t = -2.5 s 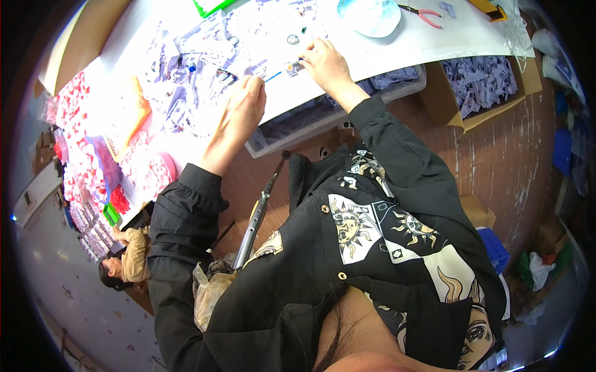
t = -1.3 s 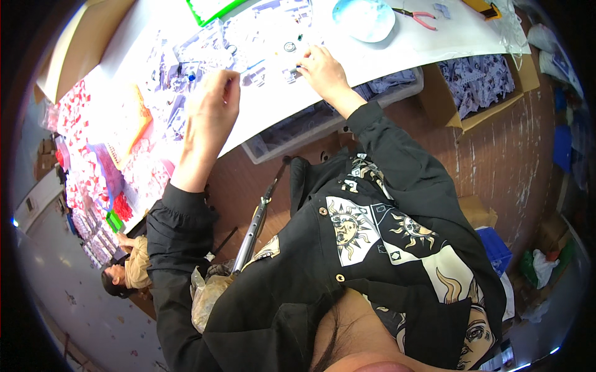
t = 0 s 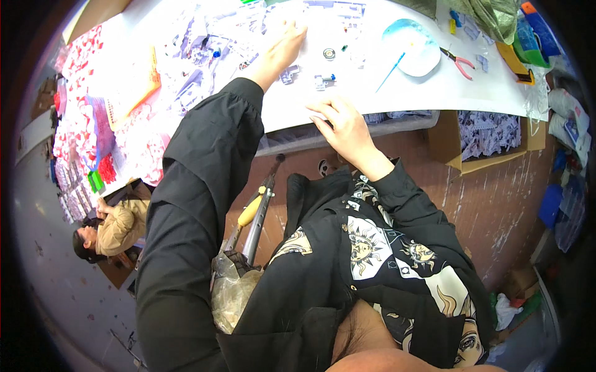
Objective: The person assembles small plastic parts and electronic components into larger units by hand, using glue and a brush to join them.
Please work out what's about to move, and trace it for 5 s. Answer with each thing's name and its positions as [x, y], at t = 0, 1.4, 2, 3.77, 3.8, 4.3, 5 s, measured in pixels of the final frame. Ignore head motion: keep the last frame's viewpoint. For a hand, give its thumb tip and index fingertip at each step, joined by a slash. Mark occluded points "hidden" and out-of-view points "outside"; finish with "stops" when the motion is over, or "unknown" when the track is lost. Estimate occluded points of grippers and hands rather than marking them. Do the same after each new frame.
small plastic mechanism with blue cap: [325, 82] [327, 81] [345, 82] [324, 80] [326, 80] stops
left hand: [294, 39]/[303, 24] [318, 96]/[332, 72] [297, 84]/[299, 77] [308, 86]/[305, 65] [307, 85]/[305, 64] [310, 91]/[316, 71] [316, 93]/[319, 73]
right hand: [316, 117]/[314, 106] [324, 70]/[326, 62] [359, 112]/[373, 104] [331, 100]/[334, 90] [331, 100]/[333, 90] [335, 100]/[336, 90] [340, 83]/[341, 71]

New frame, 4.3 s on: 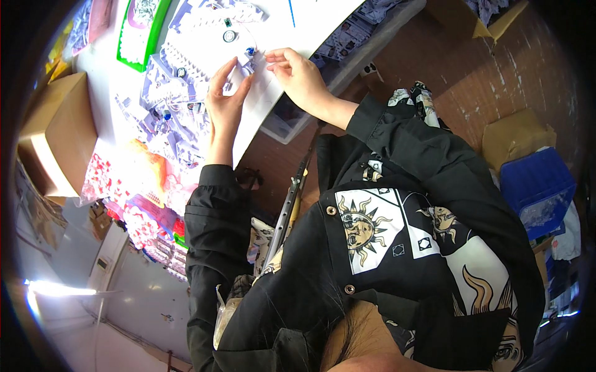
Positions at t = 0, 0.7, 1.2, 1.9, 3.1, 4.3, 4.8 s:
small plastic mechanism with blue cap: [247, 59] [247, 59] [251, 59] [247, 60] [228, 52] hidden hidden
white and purple toy gun shell: [219, 28] [219, 28] [219, 28] [219, 28] [219, 28] [215, 10] [190, 150]
left hand: [250, 78]/[237, 60] [254, 77]/[238, 61] [254, 74]/[237, 61] [256, 69]/[241, 59] [231, 66]/[235, 63] [192, 6]/[184, 15] [176, 157]/[173, 161]
right hand: [276, 66]/[270, 57] [263, 51]/[253, 41] [264, 49]/[258, 45] [273, 60]/[248, 54] [224, 48]/[225, 50] [206, 1]/outside [191, 148]/[185, 129]

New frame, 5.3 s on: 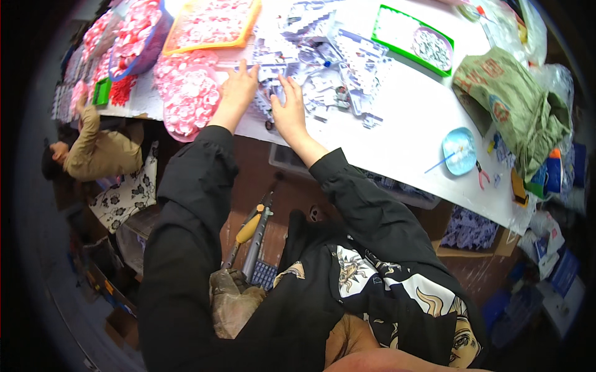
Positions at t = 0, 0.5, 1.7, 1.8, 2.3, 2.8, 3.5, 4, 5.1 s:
small plastic mechanism with blue cap: hidden hidden [338, 106] [328, 106] [349, 110] [369, 74] [401, 103] [397, 129] [391, 115]
white and purple toy gun shell: [359, 68] [361, 74] [381, 60] [388, 61] [422, 66] [392, 49] [433, 77] [417, 88] [421, 101]
left hand: [257, 78]/[256, 66] [330, 80]/[323, 78] [345, 114]/[337, 106] [338, 113]/[330, 104] [359, 118]/[355, 106] [368, 91]/[370, 83] [403, 112]/[400, 91] [403, 135]/[402, 126] [389, 119]/[390, 104]
right hand: [271, 97]/[281, 78] [380, 100]/[387, 92] [401, 88]/[402, 84] [406, 90]/[407, 87] [440, 102]/[436, 95] [397, 80]/[395, 75] [455, 117]/[447, 106] [441, 111]/[438, 109] [400, 119]/[401, 110]

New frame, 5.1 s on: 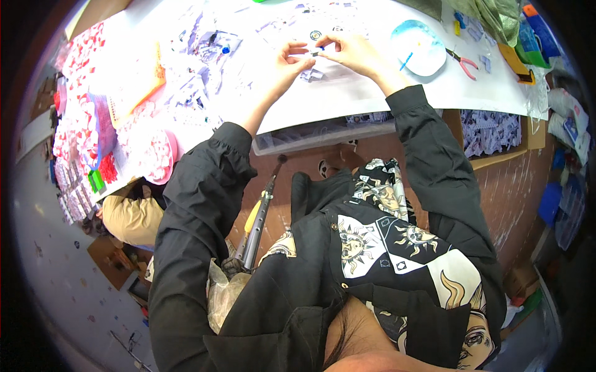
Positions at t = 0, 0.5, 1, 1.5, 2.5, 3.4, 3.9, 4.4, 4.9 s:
small plastic mechanism with blue cap: [311, 55] [323, 67] [332, 67] [326, 72] [329, 70] [329, 71] [329, 71] [330, 71] [315, 75]
left hand: [312, 60]/[306, 44] [312, 82]/[317, 65] [319, 77]/[318, 61] outside [310, 71]/[309, 71] [311, 76]/[310, 75] [313, 77]/[310, 74] [317, 82]/[315, 79] outside
right hand: [320, 53]/[316, 43] [336, 68]/[335, 58] [343, 70]/[343, 61] [340, 72]/[342, 64] [338, 71]/[341, 65] [337, 71]/[341, 63] [338, 73]/[342, 65] [339, 73]/[343, 65] [325, 75]/[330, 67]

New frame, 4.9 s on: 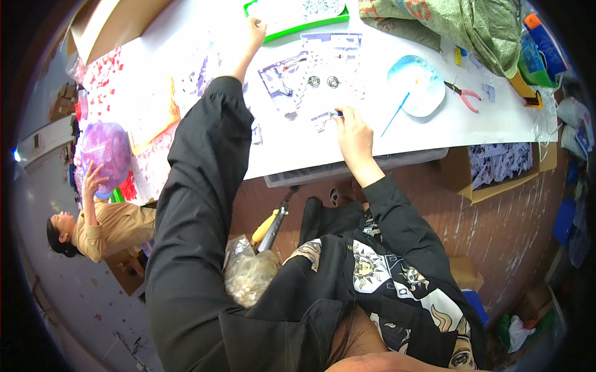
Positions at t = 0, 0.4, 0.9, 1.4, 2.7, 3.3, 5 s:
small plastic mechanism with blue cap: [326, 117] [336, 118] [339, 113] [344, 113] stops
left hand: [262, 20]/[258, 20] [275, 15]/[271, 16] [290, 103]/[296, 99] [307, 138]/[312, 130] [329, 123]/[327, 119] [331, 119]/[331, 116] [334, 123]/[334, 119]
right hand: [336, 117]/[340, 109] [345, 120]/[349, 112] [347, 121]/[350, 112] [345, 116]/[348, 107] [349, 110]/[350, 101] stops

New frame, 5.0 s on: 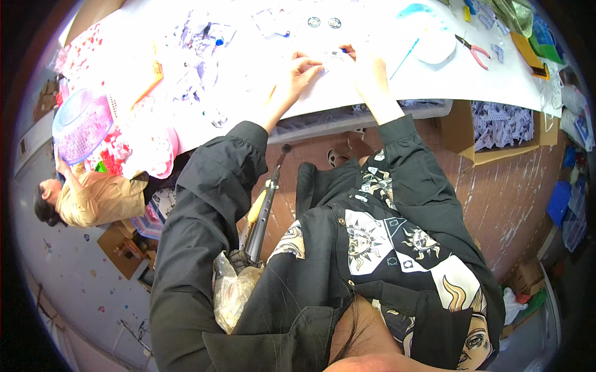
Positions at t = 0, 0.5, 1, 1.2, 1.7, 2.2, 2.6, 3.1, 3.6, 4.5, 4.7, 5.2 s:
blue glue brush: [404, 59] [404, 59] [404, 59] [404, 59] [440, 52] [399, 28] [389, 29] [390, 24] [375, 31] [361, 32] [342, 36] [318, 72]
small plastic mechanism with blue cap: [334, 55] [324, 62] [329, 61] hidden hidden hidden hidden hidden [326, 57] stops
left hand: [323, 69]/[323, 65] [332, 81]/[315, 55] [327, 69]/[317, 48] [362, 55]/[370, 44] [402, 63]/[418, 59] [367, 23]/[369, 21] [357, 23]/[356, 22] [350, 19]/[353, 23] [328, 26]/[332, 28] [321, 23]/[325, 25] [285, 32]/[292, 32] [284, 68]/[288, 61]
right hand: [340, 56]/[342, 47] [330, 60]/[326, 51] [337, 60]/[334, 52] [342, 63]/[341, 53] [342, 124]/[339, 111] [382, 119]/[383, 108] [381, 133]/[381, 123] [377, 130]/[375, 120] [382, 128]/[381, 120] [383, 132]/[382, 122] [383, 129]/[382, 119] [341, 56]/[341, 49]

